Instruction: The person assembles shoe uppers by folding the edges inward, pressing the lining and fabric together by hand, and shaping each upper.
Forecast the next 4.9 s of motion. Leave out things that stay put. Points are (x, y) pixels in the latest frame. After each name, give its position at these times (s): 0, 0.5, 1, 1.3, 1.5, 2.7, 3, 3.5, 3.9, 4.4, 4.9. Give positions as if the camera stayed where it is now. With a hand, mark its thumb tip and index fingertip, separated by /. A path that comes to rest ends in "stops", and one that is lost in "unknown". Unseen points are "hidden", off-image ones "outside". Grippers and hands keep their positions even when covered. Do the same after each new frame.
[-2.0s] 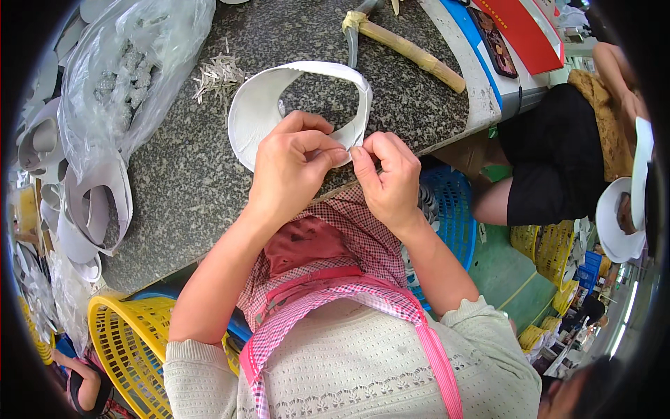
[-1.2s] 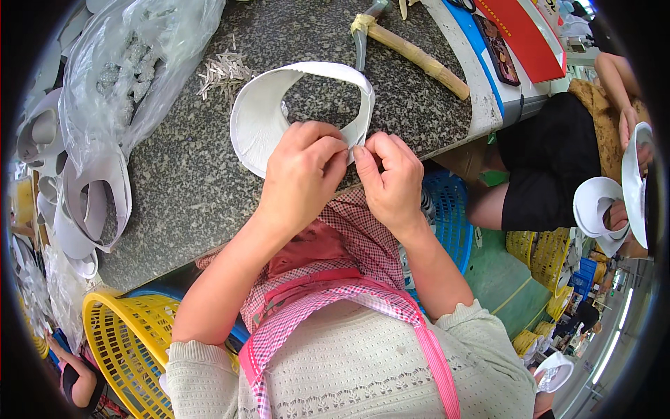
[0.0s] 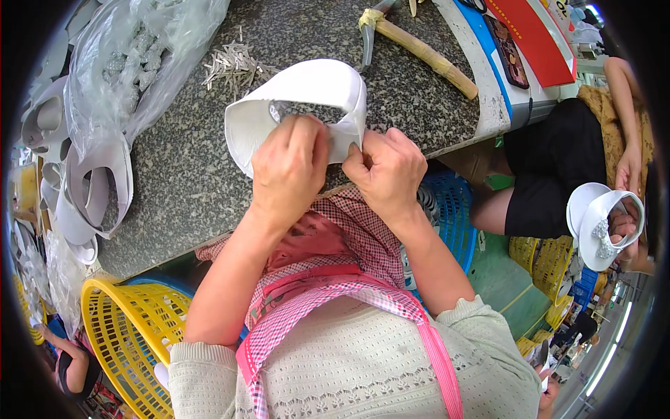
white shoe upper with rhinestone bow: (295, 111) (291, 112) (302, 113) (322, 122) (317, 119) (370, 55) (441, 116) (485, 236) (458, 213) (458, 202) (458, 191)
left hand: (316, 132)/(314, 128) (330, 146)/(326, 138) (323, 176)/(342, 149) (323, 172)/(339, 151) (327, 180)/(339, 158) (329, 103)/(338, 87) (404, 106)/(398, 113) (529, 211)/(499, 202) (508, 172)/(477, 154) (513, 164)/(486, 149) (516, 148)/(489, 131)
right hand: (354, 152)/(366, 160) (357, 172)/(355, 157) (382, 165)/(367, 153) (401, 159)/(381, 146) (384, 161)/(370, 141) (362, 121)/(384, 114) (409, 203)/(435, 173) (498, 241)/(495, 219) (464, 227)/(458, 213) (464, 203)/(456, 198) (491, 182)/(467, 190)

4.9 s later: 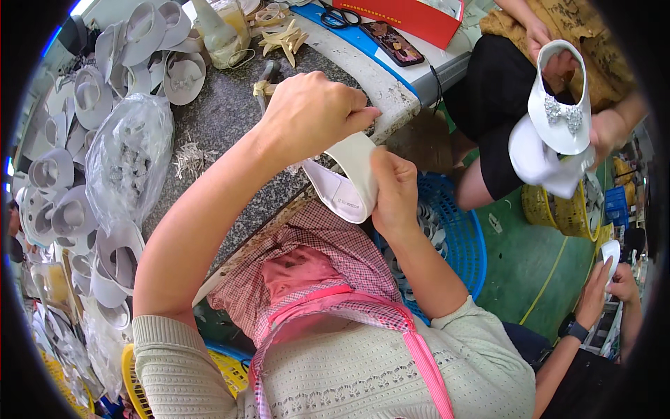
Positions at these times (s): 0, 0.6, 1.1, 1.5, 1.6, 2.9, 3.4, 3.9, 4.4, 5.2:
white shoe upper with rhinestone bow: (341, 173) (281, 158) (237, 143) (239, 160) (242, 158) (252, 117) (262, 92) (243, 110) (255, 123) (267, 111)
left hand: (367, 113)/(345, 117) (294, 89)/(272, 102) (151, 118)/(213, 96) (217, 120)/(225, 117) (219, 120)/(227, 116) (205, 83)/(218, 91) (219, 101)/(238, 91) (221, 96)/(216, 86) (237, 112)/(250, 106) (274, 169)/(280, 147)
right hand: (365, 152)/(353, 169) (288, 137)/(290, 144) (295, 109)/(277, 118) (249, 121)/(249, 134) (255, 115)/(254, 133) (284, 124)/(272, 107) (330, 95)/(304, 75) (297, 127)/(270, 119) (268, 127)/(277, 129) (298, 146)/(308, 130)

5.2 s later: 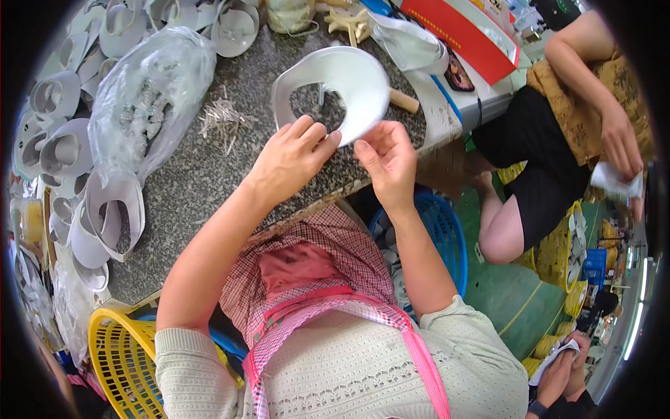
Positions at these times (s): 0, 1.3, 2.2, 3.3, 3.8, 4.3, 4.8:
white shoe upper with rhinestone bow: (333, 94) (347, 118) (351, 112) (340, 122) (345, 125) (353, 130) (345, 137)
left hand: (320, 156)/(335, 136) (335, 154)/(334, 148) (342, 155)/(343, 150) (337, 138)/(333, 138) (341, 150)/(340, 145) (346, 154)/(343, 150) (334, 155)/(333, 150)
right hand: (359, 141)/(369, 128) (356, 157)/(367, 132) (353, 155)/(368, 122) (357, 155)/(364, 131) (364, 155)/(381, 129) (355, 192)/(356, 174) (342, 203)/(346, 164)

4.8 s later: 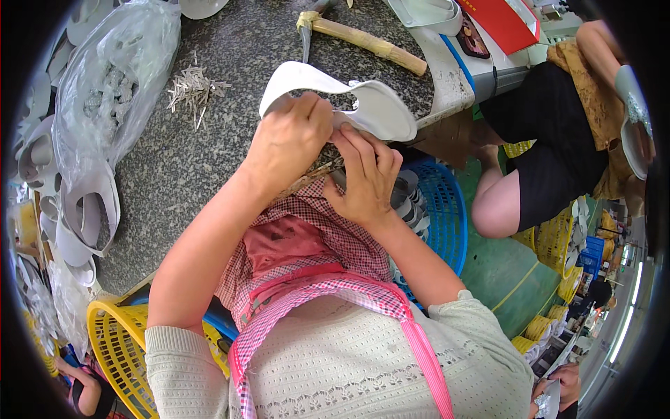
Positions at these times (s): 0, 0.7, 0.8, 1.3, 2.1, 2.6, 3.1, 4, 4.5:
white shoe upper with rhinestone bow: (337, 101) (324, 115) (329, 111) (336, 100) (327, 111) (339, 89) (337, 156) (328, 143) (371, 43)
left hand: (322, 122)/(321, 117) (307, 145)/(316, 131) (308, 147)/(318, 130) (308, 148)/(316, 132) (286, 161)/(313, 136) (303, 139)/(322, 120) (338, 160)/(316, 157) (310, 99)/(335, 112) (281, 7)/(339, 2)
right hand: (333, 177)/(338, 133) (333, 176)/(336, 139) (336, 174)/(339, 142) (352, 138)/(351, 106) (340, 158)/(331, 130) (360, 151)/(360, 129) (372, 111)/(386, 115) (340, 90)/(345, 84) (448, 87)/(408, 70)

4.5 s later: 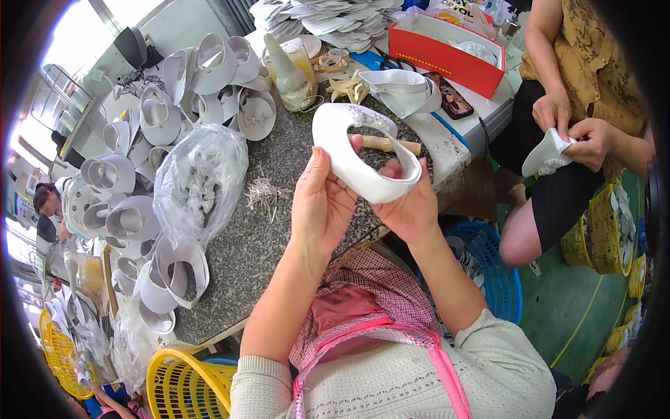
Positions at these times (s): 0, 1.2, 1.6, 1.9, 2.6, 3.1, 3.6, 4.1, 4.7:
white shoe upper with rhinestone bow: (364, 152) (370, 156) (369, 165) (368, 162) (362, 160) (353, 174) (354, 184) (347, 174) (332, 206)
left hand: (311, 146)/(340, 133) (314, 159)/(349, 159) (306, 165)/(350, 162) (301, 161)/(353, 160) (319, 173)/(345, 167) (315, 175)/(337, 162) (345, 187)/(359, 188) (310, 190)/(337, 187) (305, 180)/(302, 145)
right hand: (424, 159)/(391, 160) (418, 153)/(384, 141) (378, 182)/(366, 170) (388, 172)/(372, 161) (415, 158)/(393, 147) (406, 157)/(381, 149) (395, 180)/(370, 187) (379, 192)/(359, 181) (374, 196)/(362, 192)

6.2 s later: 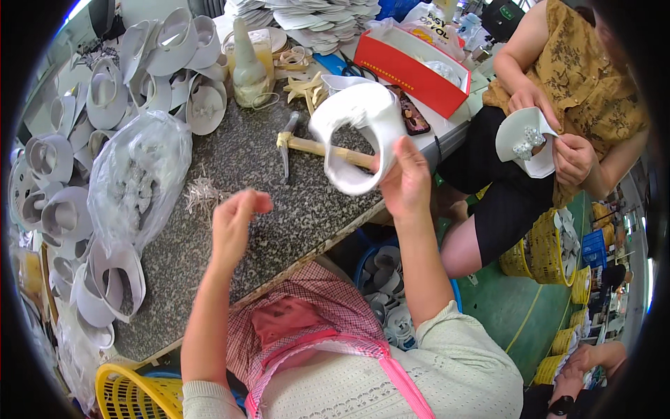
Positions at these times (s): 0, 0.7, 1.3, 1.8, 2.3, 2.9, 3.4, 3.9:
white shoe upper with rhinestone bow: (358, 134) (363, 60) (360, 89) hidden hidden hidden hidden hidden
white shoe upper with rhinestone bow: (340, 83) (350, 94) (285, 106) (231, 159) (245, 180) (238, 189) (249, 196) (250, 206)
white shoe upper: hidden hidden (301, 136) (337, 92) (338, 102) stops
left hand: (249, 191)/(264, 199) (287, 220)/(283, 223) (247, 179)/(228, 146) (174, 165)/(197, 147) (186, 174)/(210, 158) (210, 194)/(206, 167) (215, 187)/(217, 178) (198, 175)/(219, 175)
right hand: (403, 140)/(389, 136) (365, 90)/(372, 84) (344, 112)/(340, 110) (355, 95)/(364, 99) (309, 142)/(298, 127) (285, 161)/(275, 181) (280, 181)/(273, 196) (296, 172)/(282, 194)

